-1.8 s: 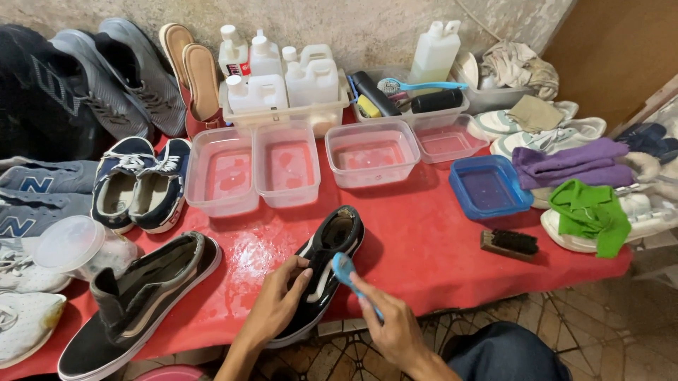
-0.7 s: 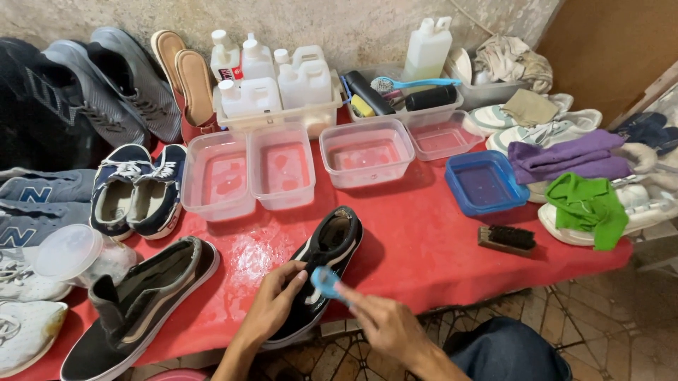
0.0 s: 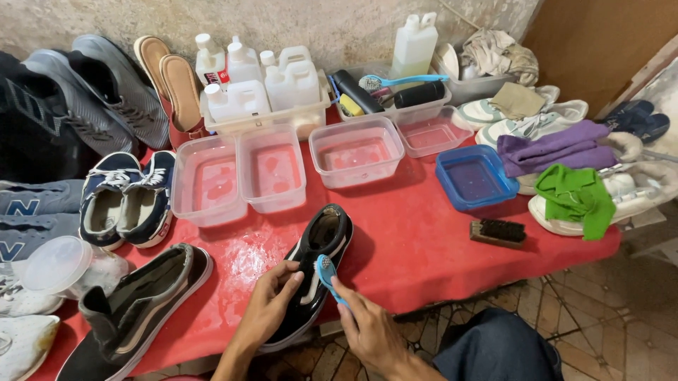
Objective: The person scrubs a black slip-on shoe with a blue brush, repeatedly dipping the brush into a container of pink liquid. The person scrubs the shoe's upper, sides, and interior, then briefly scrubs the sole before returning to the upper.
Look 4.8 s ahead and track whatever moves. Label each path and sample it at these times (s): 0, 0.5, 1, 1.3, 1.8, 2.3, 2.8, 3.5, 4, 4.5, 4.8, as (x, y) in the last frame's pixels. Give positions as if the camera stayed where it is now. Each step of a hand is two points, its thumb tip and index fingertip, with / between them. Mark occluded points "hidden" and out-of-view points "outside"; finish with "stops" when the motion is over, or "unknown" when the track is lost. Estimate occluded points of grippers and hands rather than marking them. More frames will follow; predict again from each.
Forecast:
blue long-handled brush: (339, 295) (339, 303) (344, 326) (344, 316) (365, 290) (371, 269) (350, 298) (355, 292) (365, 281) (350, 292) (349, 295)
right hand: (341, 307)/(333, 279) (343, 312)/(332, 285) (344, 335)/(322, 313) (350, 332)/(324, 304) (368, 300)/(325, 292) (371, 275)/(336, 270) (341, 302)/(312, 303) (347, 297)/(319, 299) (368, 283)/(333, 275) (357, 302)/(344, 274) (356, 301)/(347, 269)

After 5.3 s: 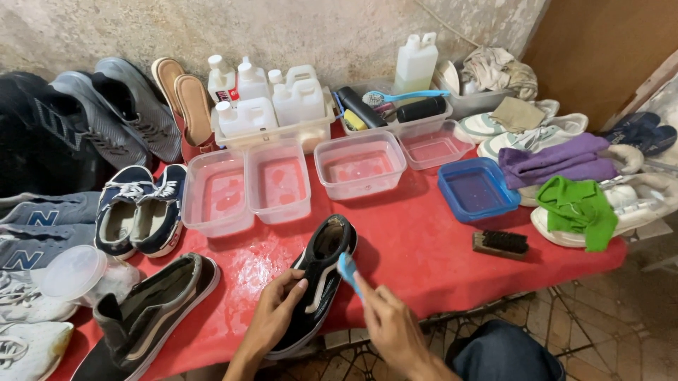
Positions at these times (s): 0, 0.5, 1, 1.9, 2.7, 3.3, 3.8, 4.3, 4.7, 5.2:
blue long-handled brush: (359, 290) (361, 291) (351, 316) (366, 292) (370, 282) (318, 172) (309, 175) (317, 198) (306, 197) (426, 175)
left hand: (306, 281)/(312, 282) (306, 281)/(313, 281) (305, 280)/(309, 281) (294, 280)/(295, 281) (308, 278)/(314, 277) (323, 276)/(317, 268) (315, 282)/(314, 276) (317, 281)/(315, 278) (318, 280)/(316, 273) (320, 280)/(316, 268)
right hand: (366, 303)/(357, 271) (366, 307)/(359, 273) (361, 327)/(348, 299) (366, 301)/(359, 273) (373, 298)/(366, 268) (319, 174)/(311, 179) (315, 174)/(308, 181) (331, 200)/(319, 200) (323, 203)/(306, 194) (434, 186)/(423, 167)

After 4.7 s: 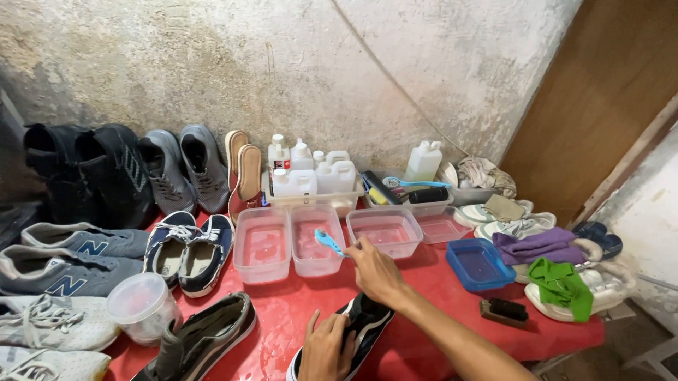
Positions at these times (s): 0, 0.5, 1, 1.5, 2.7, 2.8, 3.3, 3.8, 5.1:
blue long-handled brush: (346, 254) (444, 247) (500, 272) (503, 253) (384, 345) (395, 330) (395, 330) (415, 330) (420, 322)
left hand: (351, 333)/(349, 325) (349, 335)/(346, 323) (355, 325)/(352, 319) (367, 330)/(364, 322) (358, 327)/(361, 327) (359, 327)/(362, 328) (359, 327)/(363, 326) (372, 321)/(363, 326) (363, 326)/(364, 325)
right hand: (362, 261)/(346, 252) (451, 256)/(441, 240) (514, 273)/(492, 264) (508, 261)/(499, 247) (379, 352)/(373, 334) (390, 336)/(384, 319) (389, 335)/(382, 317) (397, 330)/(381, 317) (378, 329)/(380, 311)

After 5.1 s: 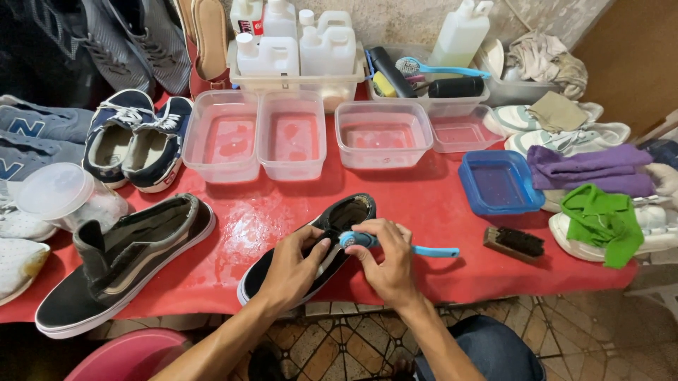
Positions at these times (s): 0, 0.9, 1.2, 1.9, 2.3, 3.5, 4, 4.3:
blue long-handled brush: (398, 247) (408, 244) (413, 252) (427, 251) (413, 258) (416, 258) (423, 252) (423, 254)
left hand: (330, 241)/(333, 240) (328, 242)/(329, 249) (325, 246)/(326, 254) (331, 256)/(325, 250) (330, 255)/(321, 244) (320, 254)/(317, 240) (323, 256)/(322, 230) (320, 253)/(321, 233)
right hand: (345, 248)/(352, 228) (363, 234)/(366, 228) (367, 242)/(370, 230) (374, 238)/(381, 227) (364, 251)/(372, 237) (372, 249)/(375, 238) (377, 236)/(380, 229) (378, 235)/(382, 227)

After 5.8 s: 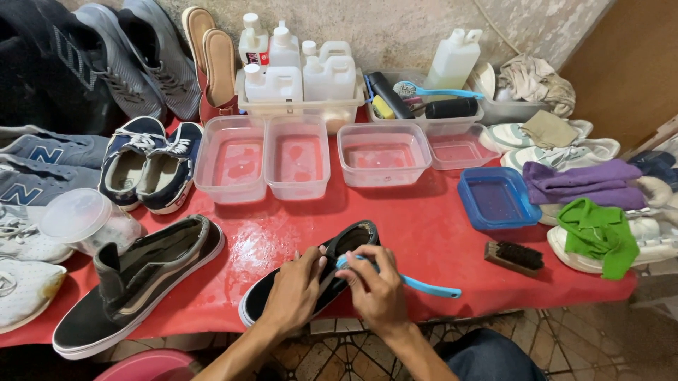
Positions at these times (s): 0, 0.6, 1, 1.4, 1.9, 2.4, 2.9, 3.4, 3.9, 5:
blue long-handled brush: (397, 279) (386, 283) (399, 279) (413, 276) (391, 277) (391, 288) (403, 281) (418, 274) (433, 263) (429, 268)
left hand: (323, 259)/(325, 269) (322, 260)/(324, 267) (323, 257)/(321, 271) (322, 259)/(321, 270) (323, 260)/(323, 267) (324, 258)/(320, 269) (324, 259)/(323, 267) (324, 261)/(322, 272) (323, 273)/(327, 244) (317, 274)/(328, 251)
right hand: (337, 271)/(346, 257) (325, 282)/(331, 269) (343, 266)/(348, 256) (359, 253)/(368, 244) (330, 274)/(337, 263) (328, 278)/(337, 266) (351, 265)/(357, 257) (369, 255)/(375, 248) (383, 236)/(391, 229) (382, 253)/(384, 246)

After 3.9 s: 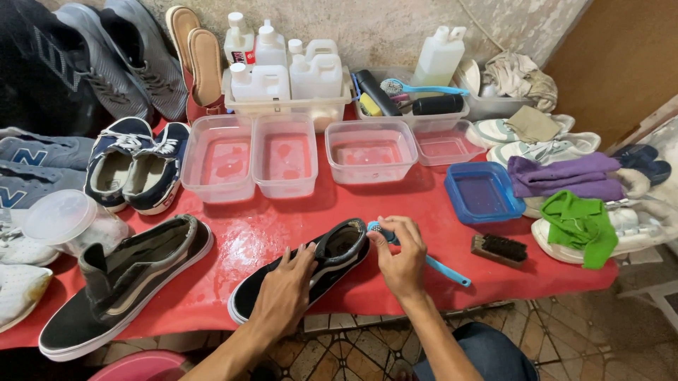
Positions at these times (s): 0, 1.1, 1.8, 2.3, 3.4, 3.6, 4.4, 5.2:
blue long-handled brush: (420, 256) (415, 261) (412, 260) (401, 277) (400, 282) (382, 290) (389, 282) (383, 285)
left hand: (313, 269)/(316, 241) (306, 270)/(316, 248) (305, 269)/(318, 247) (308, 269)/(316, 247) (310, 264)/(316, 250) (314, 267)/(316, 249) (310, 264)/(316, 247) (316, 255)/(316, 258)
right hand: (370, 231)/(378, 224) (369, 248)/(371, 241) (366, 242)/(370, 232) (352, 267)/(354, 260) (360, 252)/(367, 245) (331, 271)/(337, 261) (346, 258)/(350, 251) (343, 255)/(349, 247)

